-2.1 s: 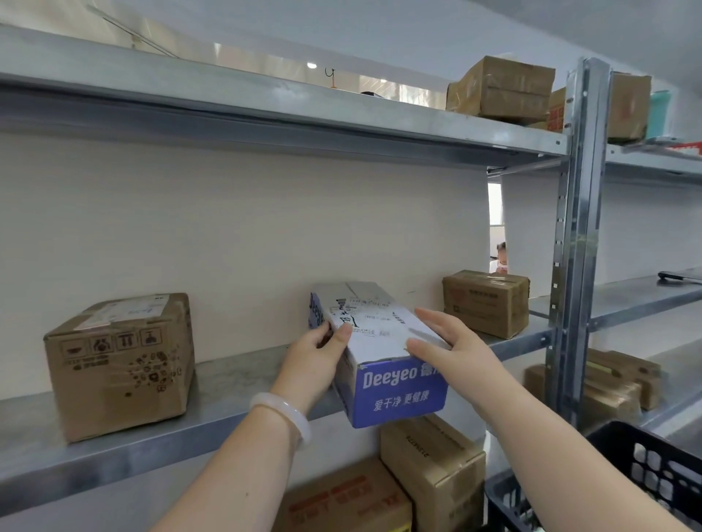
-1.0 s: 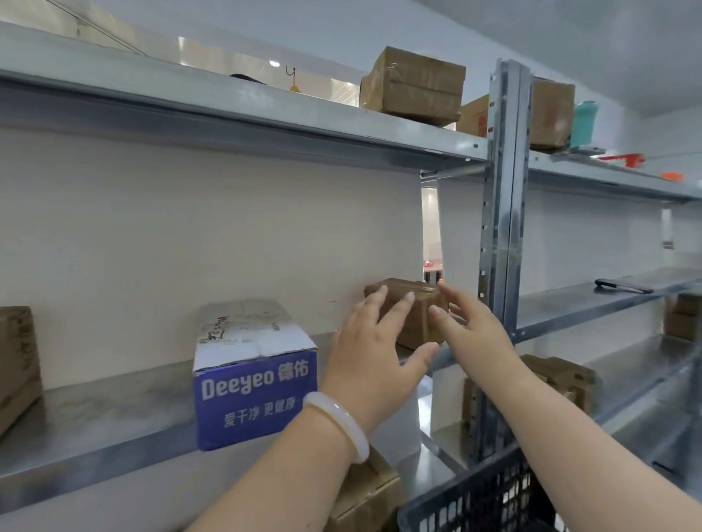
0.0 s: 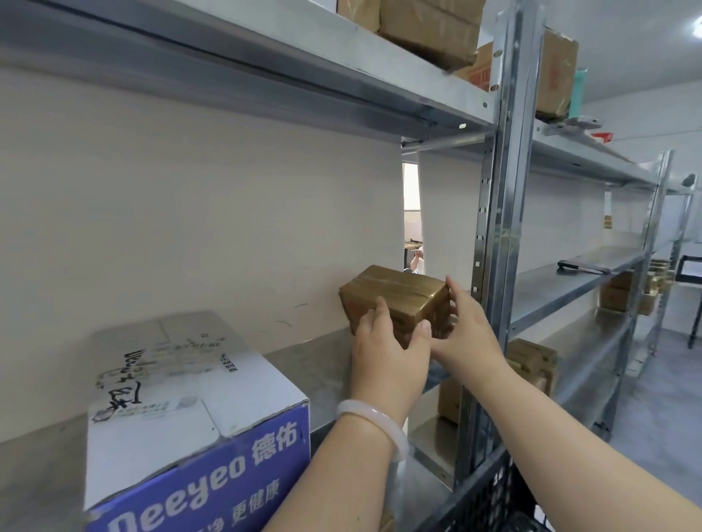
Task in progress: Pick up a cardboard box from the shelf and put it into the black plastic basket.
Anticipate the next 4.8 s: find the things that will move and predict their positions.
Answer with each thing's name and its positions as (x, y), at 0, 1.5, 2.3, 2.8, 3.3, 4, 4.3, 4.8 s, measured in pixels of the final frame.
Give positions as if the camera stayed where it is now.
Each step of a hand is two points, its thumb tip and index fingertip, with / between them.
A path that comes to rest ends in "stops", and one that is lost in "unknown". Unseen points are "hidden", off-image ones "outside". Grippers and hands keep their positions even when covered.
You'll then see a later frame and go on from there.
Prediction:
small taped cardboard box with blue note: (395, 306) outside hidden hidden hidden hidden hidden hidden

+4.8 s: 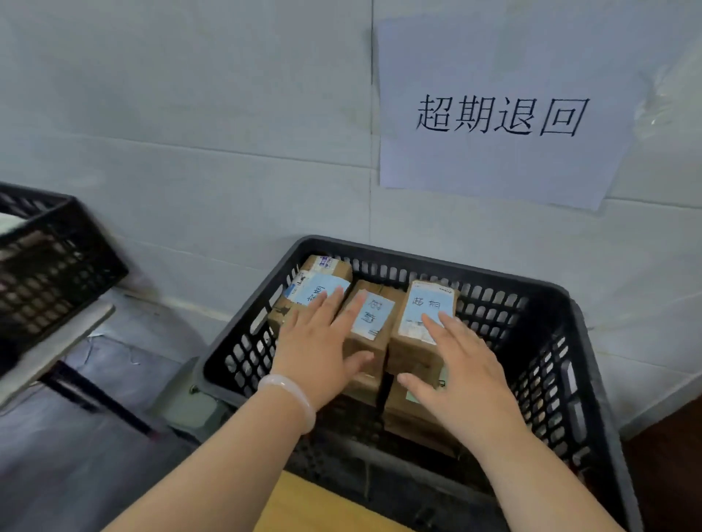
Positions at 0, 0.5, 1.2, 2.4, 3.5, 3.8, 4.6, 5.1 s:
left hand: (373, 346)/(359, 283) outside unknown
right hand: (398, 369)/(427, 308) outside unknown

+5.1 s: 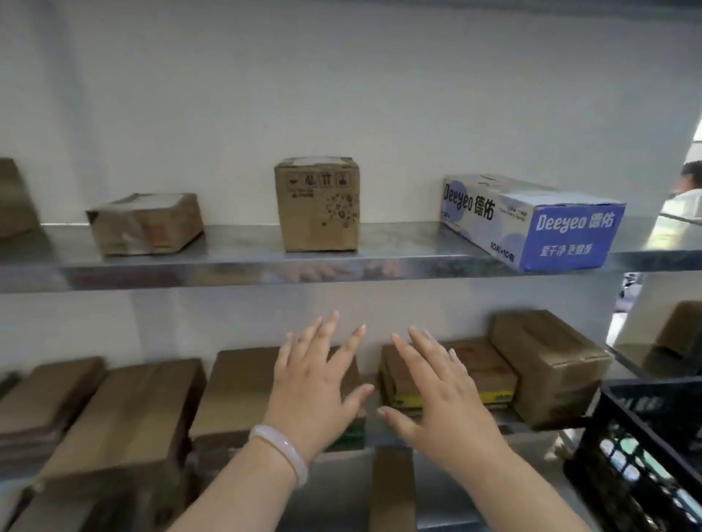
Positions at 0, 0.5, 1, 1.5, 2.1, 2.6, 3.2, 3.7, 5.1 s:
left hand: (371, 381)/(362, 319) (12, 465)/(7, 390) outside outside outside outside outside outside unknown
right hand: (379, 408)/(397, 331) (8, 500)/(26, 392) outside outside outside outside outside outside unknown

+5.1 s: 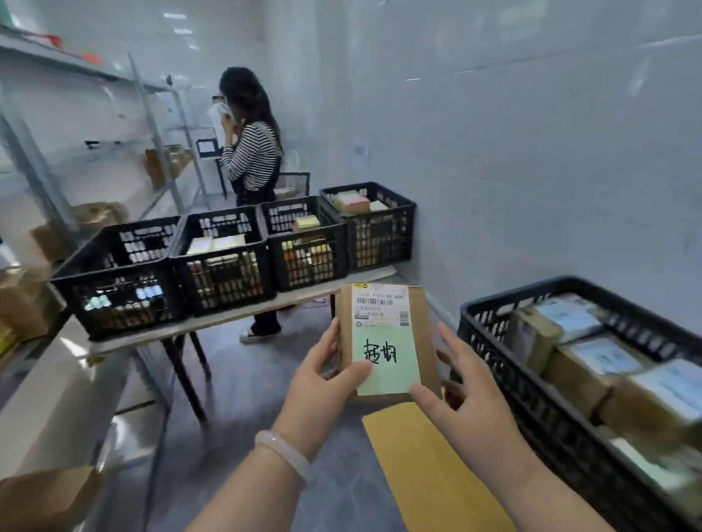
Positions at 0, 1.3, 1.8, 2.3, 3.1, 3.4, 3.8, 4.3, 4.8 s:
small cardboard box with green note: (386, 341) outside outside outside outside outside hidden hidden hidden
left hand: (367, 366)/(342, 317) outside outside (695, 485)/outside (683, 446)/outside (597, 406)/(628, 362) (377, 400)/(376, 344) (93, 492)/(64, 431) outside
right hand: (409, 388)/(436, 326) outside outside outside outside (613, 411)/(660, 364) (385, 415)/(400, 355) (98, 513)/(98, 420) outside

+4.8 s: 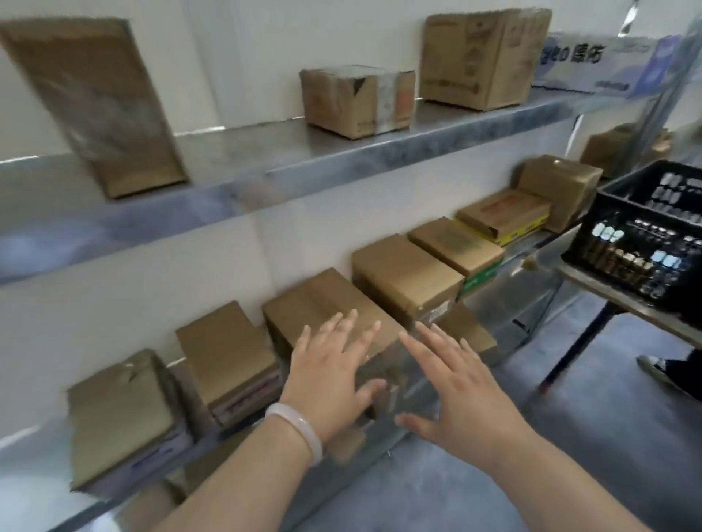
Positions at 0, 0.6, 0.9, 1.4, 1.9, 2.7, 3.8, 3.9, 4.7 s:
cardboard box with white label and blue-printed tape: (128, 426) (128, 426) (128, 426) (121, 418) (85, 412) (63, 424) (80, 427) (77, 428) (73, 436)
left hand: (386, 373)/(378, 312) (199, 454)/(156, 402) (121, 449)/(82, 410) (102, 437)/(73, 410) (48, 448)/(29, 414) (34, 444)/(27, 431) (49, 469)/(17, 437) (49, 463)/(10, 430) (219, 369)/(187, 345)
right hand: (393, 415)/(405, 328) (235, 470)/(213, 379) (141, 459)/(131, 378) (116, 442)/(117, 377) (90, 397)/(130, 361) (60, 420)/(40, 395) (81, 448)/(92, 395) (73, 440)/(83, 385) (234, 353)/(254, 322)

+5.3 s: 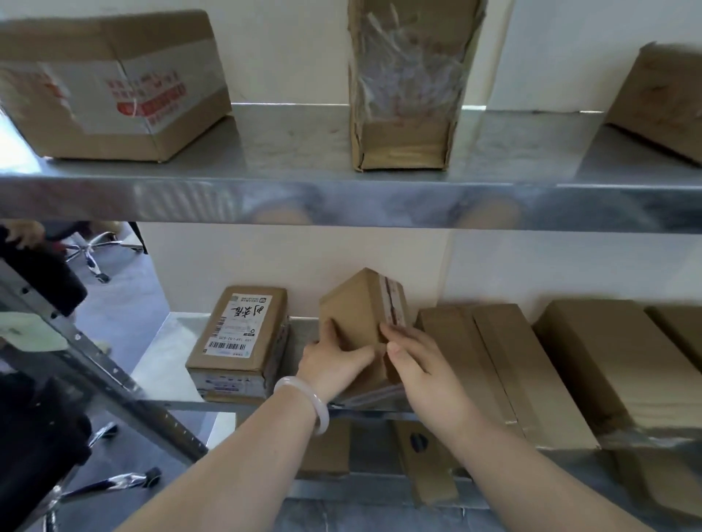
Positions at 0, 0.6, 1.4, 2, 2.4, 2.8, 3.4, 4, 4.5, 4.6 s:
cardboard box with blue note and red-printed tape: (365, 335) (378, 328) (403, 307) outside hidden hidden hidden hidden hidden hidden
left hand: (383, 346)/(342, 318) (351, 338)/(340, 315) (383, 332)/(368, 286) outside unknown
right hand: (390, 341)/(380, 322) (418, 338)/(408, 325) (422, 352)/(457, 300) unknown

